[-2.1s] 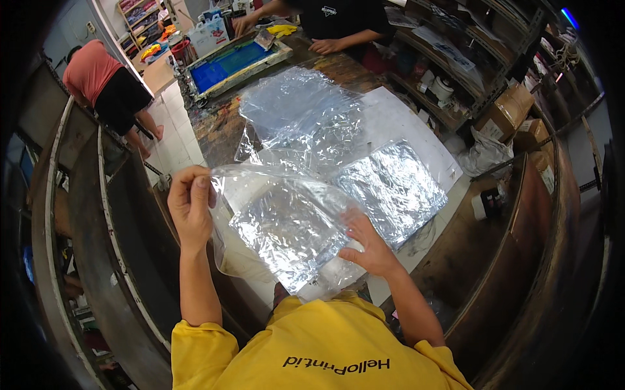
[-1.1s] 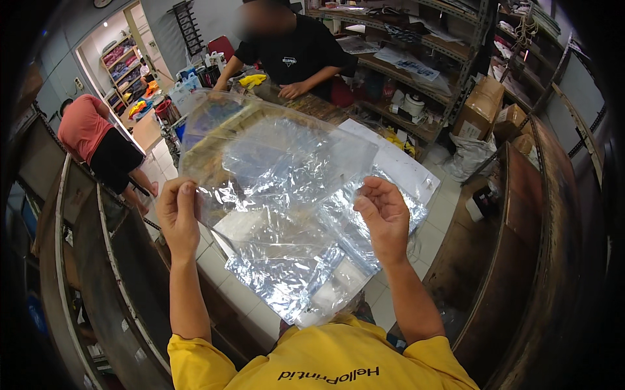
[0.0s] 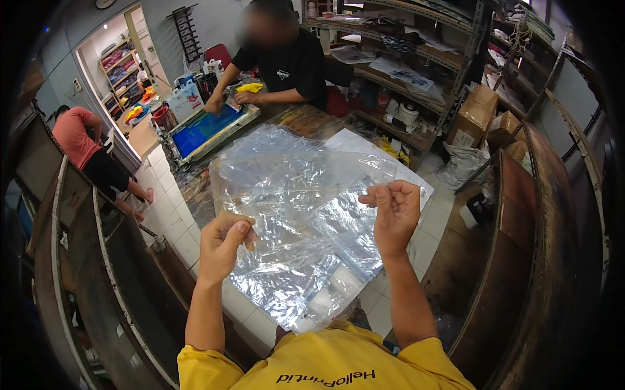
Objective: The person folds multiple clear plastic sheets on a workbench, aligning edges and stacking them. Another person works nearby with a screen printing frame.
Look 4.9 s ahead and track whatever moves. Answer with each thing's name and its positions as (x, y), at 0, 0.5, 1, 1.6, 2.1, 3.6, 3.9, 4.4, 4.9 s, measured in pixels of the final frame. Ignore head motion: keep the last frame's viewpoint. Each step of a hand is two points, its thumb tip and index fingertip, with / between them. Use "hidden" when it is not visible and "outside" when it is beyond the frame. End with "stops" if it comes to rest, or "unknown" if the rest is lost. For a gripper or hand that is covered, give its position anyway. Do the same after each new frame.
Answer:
clear plastic bag: (303, 210) (295, 206) (279, 200) (261, 210) (279, 223) (367, 227) (368, 222) stops
clear plastic bag: hidden hidden hidden hidden hidden (278, 264) (278, 264) (278, 269) (259, 259)
left hand: (242, 222)/(251, 223) (225, 206)/(233, 211) (204, 192)/(210, 190) (166, 186)/(175, 187) (199, 178)/(203, 183) (368, 232)/(367, 213) (296, 240)/(286, 223) (248, 263)/(235, 253) (192, 250)/(195, 247)
right hand: (379, 188)/(387, 187) (373, 194)/(380, 195) (352, 208)/(352, 196) (337, 226)/(340, 191) (393, 259)/(388, 255) (371, 252)/(381, 232) (355, 251)/(358, 240) (328, 284)/(333, 276) (337, 293)/(338, 272)

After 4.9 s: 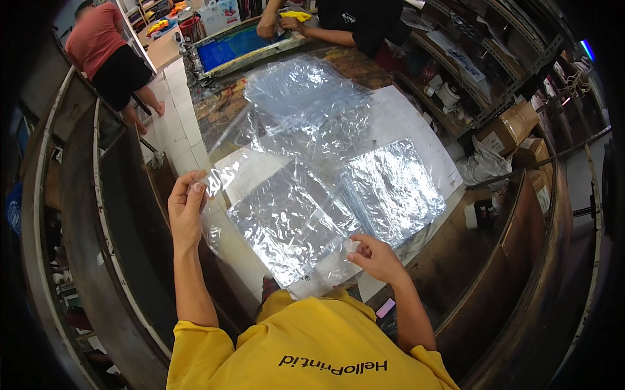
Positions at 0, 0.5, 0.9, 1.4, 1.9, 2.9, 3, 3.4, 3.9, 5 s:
clear plastic bag: (283, 210) (291, 202) (338, 172) (416, 184) (401, 201) (394, 192) stops
clear plastic bag: hidden hidden hidden (315, 220) (315, 220) (302, 223) (303, 223) (303, 228) (309, 227) (330, 224)
left hand: (198, 181)/(202, 177) (199, 164)/(206, 160) (216, 113)/(223, 107) (382, 125)/(380, 122) (371, 158)/(367, 152) (260, 197)/(254, 193) (258, 194)/(253, 194) (252, 189)/(247, 189) (289, 202)/(288, 183) (259, 189)/(264, 156)
right hand: (349, 261)/(353, 238) (341, 232)/(332, 223) (414, 231)/(410, 233) (464, 245)/(465, 238) (448, 254)/(448, 248) (343, 255)/(350, 248) (345, 255)/(352, 250) (362, 247)/(365, 247) (341, 279)/(348, 280) (398, 255)/(402, 243)

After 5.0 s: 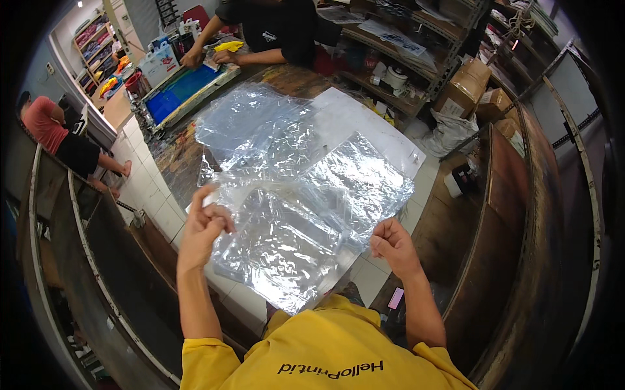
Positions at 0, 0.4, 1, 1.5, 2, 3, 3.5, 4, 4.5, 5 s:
clear plastic bag: (293, 234) (271, 198) (362, 170) (364, 185) (354, 190) (354, 190) (354, 190) (354, 190) hidden hidden
clear plastic bag: hidden hidden hidden (281, 240) (276, 248) (236, 229) (298, 185) (403, 132) (362, 187) (357, 185)
left hand: (220, 220)/(217, 189) (195, 160)/(205, 117) (327, 122)/(330, 111) (334, 149)/(332, 131) (270, 278)/(248, 277) (249, 278)/(248, 262) (303, 262)/(311, 245) (355, 259)/(361, 250) (391, 244)/(390, 238) (306, 274)/(290, 270)
right hand: (370, 244)/(372, 232) (325, 247)/(320, 227) (427, 235)/(424, 216) (425, 228)/(433, 211) (319, 235)/(313, 214) (312, 180)/(315, 181) (356, 143)/(358, 147) (447, 97)/(445, 98) (387, 161)/(389, 157) (369, 165)/(369, 158)

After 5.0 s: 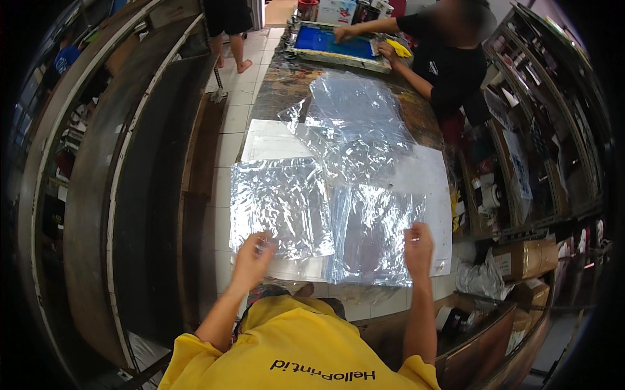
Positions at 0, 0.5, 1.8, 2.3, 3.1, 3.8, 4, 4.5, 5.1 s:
clear plastic bag: (379, 234) (358, 231) (358, 231) hidden hidden hidden hidden hidden hidden
clear plastic bag: (280, 208) (286, 209) (340, 208) (395, 226) (376, 238) stops
clear plastic bag: hidden hidden (276, 205) (276, 205) (276, 205) (283, 206) (285, 210) (282, 205) (298, 191)
left hand: (273, 251)/(267, 236) (254, 236)/(234, 218) (272, 251)/(300, 227) (344, 294)/(351, 293) (352, 323)/(357, 308) (246, 224)/(233, 210) (243, 224)/(235, 217) (237, 218)/(233, 213) (241, 232)/(269, 222)
right hand: (403, 233)/(409, 229) (329, 219)/(336, 213) (402, 199)/(403, 203) (449, 239)/(452, 238) (419, 247)/(422, 247) (326, 227)/(342, 216) (328, 227)/(340, 216) (317, 214)/(326, 208) (340, 167)/(346, 153)

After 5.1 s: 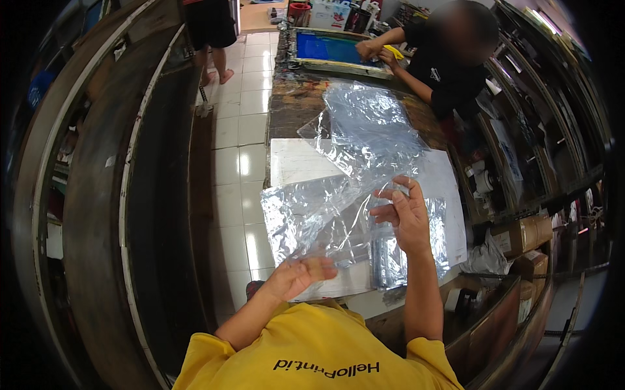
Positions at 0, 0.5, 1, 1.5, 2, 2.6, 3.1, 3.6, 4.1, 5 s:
clear plastic bag: (347, 214) (447, 205) (406, 244) (401, 240) (411, 241) (411, 241) (411, 241) (411, 241) hidden hidden
clear plastic bag: hidden (308, 225) (308, 225) (308, 225) (308, 225) (310, 225) (320, 215) (402, 206) (447, 217) (411, 247)
left hand: (302, 265)/(323, 248) (362, 282)/(372, 279) (402, 302)/(408, 308) (405, 326)/(402, 314) (279, 250)/(263, 234) (268, 251)/(267, 247) (269, 246)/(269, 247) (352, 245)/(359, 234) (389, 280)/(400, 273) (403, 315)/(401, 311)
right hand: (397, 192)/(396, 176) (494, 214)/(500, 183) (440, 250)/(440, 249) (440, 246)/(442, 246) (372, 244)/(378, 227) (354, 223)/(359, 221) (380, 208)/(383, 208) (451, 187)/(444, 176) (491, 187)/(484, 179) (441, 237)/(442, 239)

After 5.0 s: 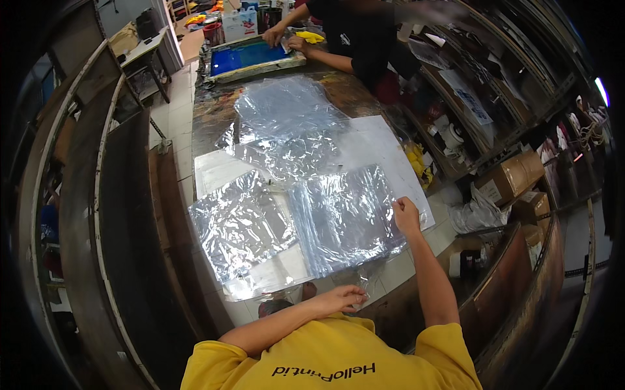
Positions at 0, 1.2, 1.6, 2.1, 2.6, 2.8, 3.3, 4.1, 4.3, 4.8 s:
clear plastic bag: (347, 221) (334, 216) (334, 216) (334, 216) hidden hidden hidden hidden hidden hidden
clear plastic bag: (242, 226) (247, 224) (240, 227) (251, 216) (288, 182) (293, 178) (353, 169) (344, 221) (348, 219) (348, 216)
left hand: (361, 297)/(364, 293) (214, 253)/(214, 256) (203, 249)/(206, 262) (211, 246)/(213, 256) (244, 237)/(264, 232) (263, 252)/(287, 237) (279, 257)/(301, 253) (363, 296)/(370, 294) (366, 292)/(372, 290) (285, 274)/(290, 265)
right hand: (394, 203)/(397, 204) (306, 221)/(312, 205) (274, 225)/(283, 216) (291, 194)/(295, 195) (300, 166)/(301, 167) (326, 153)/(327, 155) (392, 130)/(392, 131) (395, 212)/(395, 211) (399, 207)/(400, 209) (398, 202)/(402, 194)

